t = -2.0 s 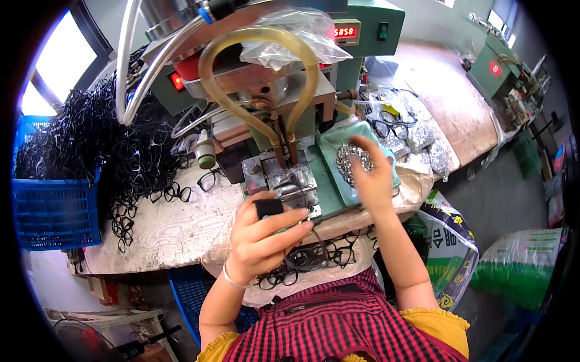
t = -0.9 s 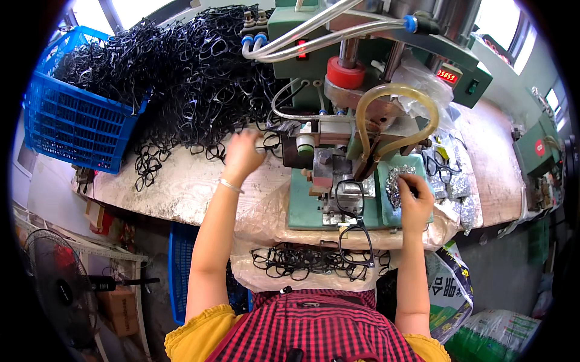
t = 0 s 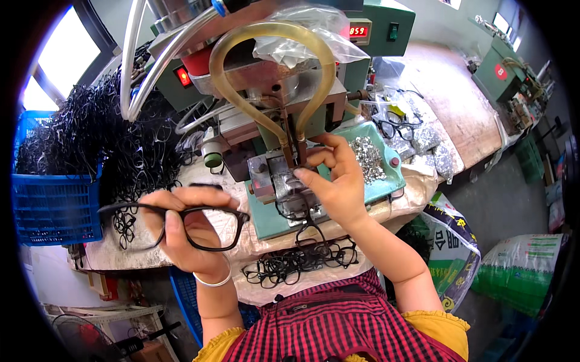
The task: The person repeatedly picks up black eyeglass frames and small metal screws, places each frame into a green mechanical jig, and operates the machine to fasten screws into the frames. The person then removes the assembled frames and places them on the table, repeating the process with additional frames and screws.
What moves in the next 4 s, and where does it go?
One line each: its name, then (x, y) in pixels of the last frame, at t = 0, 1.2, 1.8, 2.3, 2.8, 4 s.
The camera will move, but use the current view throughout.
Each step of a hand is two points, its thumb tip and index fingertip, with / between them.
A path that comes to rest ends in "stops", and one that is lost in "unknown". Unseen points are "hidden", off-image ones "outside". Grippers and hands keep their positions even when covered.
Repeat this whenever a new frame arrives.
black eyeglass frame: (172, 226) (308, 222) (308, 222) (308, 222) hidden hidden
black eyeglass frame: (161, 200) (161, 200) (178, 194) (204, 214) (236, 260) (323, 211)
left hand: (171, 199)/(183, 185) (227, 236)/(226, 233) (200, 207)/(195, 202) (205, 217)/(202, 217) (256, 239)/(256, 227) (138, 167)/(133, 167)
right hand: (302, 172)/(314, 138) (374, 160)/(376, 156) (387, 177)/(389, 172) (313, 167)/(320, 150) (311, 181)/(316, 149) (354, 149)/(353, 142)

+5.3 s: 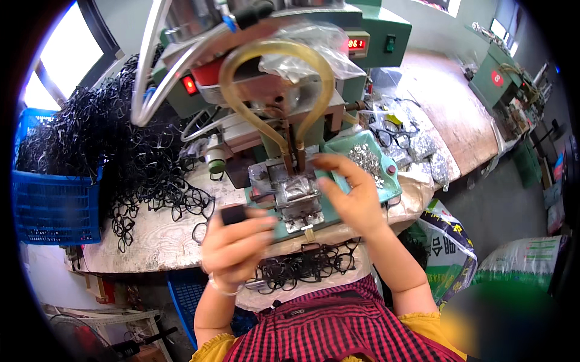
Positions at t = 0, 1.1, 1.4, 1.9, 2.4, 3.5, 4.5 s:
black eyeglass frame: (254, 258) (306, 226) (306, 226) (306, 226) hidden hidden hidden
black eyeglass frame: hidden hidden (179, 198) (202, 202) (247, 256) (307, 226) (307, 226)
left hand: (261, 245)/(261, 237) (173, 185)/(165, 191) (183, 191)/(177, 188) (207, 197)/(209, 196) (249, 233)/(253, 229) (181, 215)/(182, 220) (185, 208)/(191, 215)
right hand: (325, 181)/(326, 160) (348, 152)/(348, 147) (394, 188)/(395, 182) (310, 173)/(318, 152) (310, 184)/(312, 153) (368, 151)/(365, 149) (309, 177)/(323, 146)

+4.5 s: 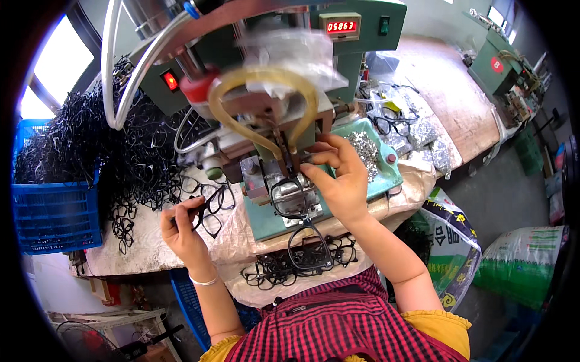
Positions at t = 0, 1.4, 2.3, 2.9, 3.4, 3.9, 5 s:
black eyeglass frame: (192, 214) (215, 217) (203, 178) (201, 220) (207, 181) (260, 223) (301, 221)
left hand: (179, 208)/(186, 214) (202, 215)/(193, 237) (198, 149)/(196, 175) (188, 214)/(188, 239) (189, 159)/(192, 180) (294, 260)/(265, 266) (256, 318)/(253, 317)
right hand: (303, 170)/(317, 136) (346, 152)/(346, 150) (294, 170)/(301, 141) (298, 169)/(300, 151) (298, 168)/(310, 136) (296, 192)/(295, 175) (356, 154)/(356, 148)

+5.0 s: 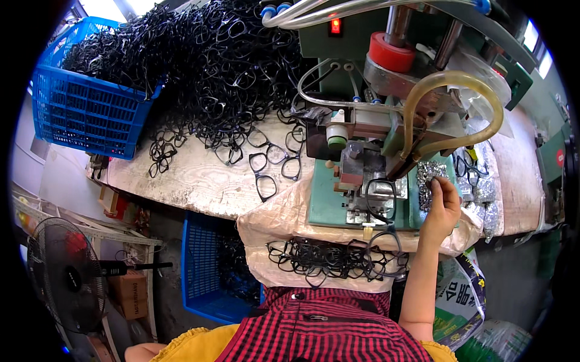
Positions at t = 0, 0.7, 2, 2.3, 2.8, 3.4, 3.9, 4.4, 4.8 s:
black eyeglass frame: (262, 176) (262, 176) (383, 229) (383, 227) (383, 227) (383, 227) hidden hidden hidden
black eyeglass frame: hidden hidden hidden hidden (218, 136) (292, 160) (331, 201) (385, 235) (384, 228)
left hand: (257, 292)/(254, 291) (249, 184)/(258, 174) (366, 234)/(388, 231) (323, 244)/(327, 235) (228, 136)/(222, 141) (279, 149)/(283, 145) (284, 225)/(294, 216) (372, 237)/(387, 233) (269, 224)/(271, 211)
right hand: (435, 184)/(436, 178) (421, 201)/(425, 193) (428, 208)/(437, 202) (434, 191)/(436, 188) (435, 190)/(437, 186) (402, 178)/(416, 161) (390, 189)/(412, 157) (422, 207)/(432, 199) (437, 192)/(441, 191)

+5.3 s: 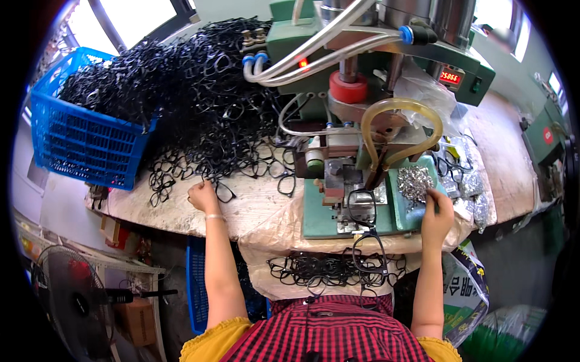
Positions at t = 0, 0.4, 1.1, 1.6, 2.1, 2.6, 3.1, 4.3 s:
black eyeglass frame: (217, 187) (245, 162) (366, 240) (366, 230) (365, 232) (365, 232) (365, 232) hidden
black eyeglass frame: hidden hidden hidden hidden hidden (244, 173) (270, 187) (365, 232)
left hand: (209, 178)/(207, 186) (250, 167)/(246, 170) (353, 248)/(363, 238) (363, 252)/(373, 237) (255, 179)/(251, 168) (242, 167)/(248, 162) (259, 185)/(262, 179) (297, 183)/(288, 170)
right hand: (431, 197)/(432, 192) (395, 191)/(398, 182) (395, 188)/(402, 164) (413, 189)/(417, 186) (404, 177)/(405, 171) (423, 214)/(425, 207) (375, 185)/(391, 161) (427, 181)/(427, 176)

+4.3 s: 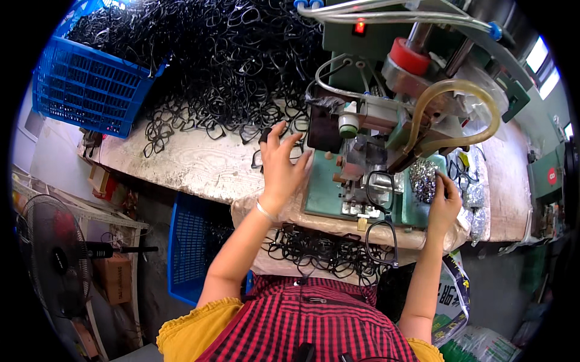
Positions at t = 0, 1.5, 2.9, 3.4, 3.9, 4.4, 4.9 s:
black eyeglass frame: hidden (318, 130) (381, 217) (381, 217) (381, 217) hidden hidden
black eyeglass frame: hidden hidden hidden (272, 139) (264, 138) (384, 219) (385, 219)
left hand: (308, 153)/(301, 137) (314, 138)/(321, 121) (329, 151)/(311, 135) (281, 143)/(271, 131) (268, 133)/(266, 136) (372, 224)/(381, 218) (370, 225)/(388, 219)
right hand: (438, 180)/(438, 175) (391, 170)/(407, 149) (426, 181)/(428, 173) (433, 209)/(436, 203) (395, 170)/(413, 151) (407, 177)/(414, 162) (434, 187)/(434, 183)

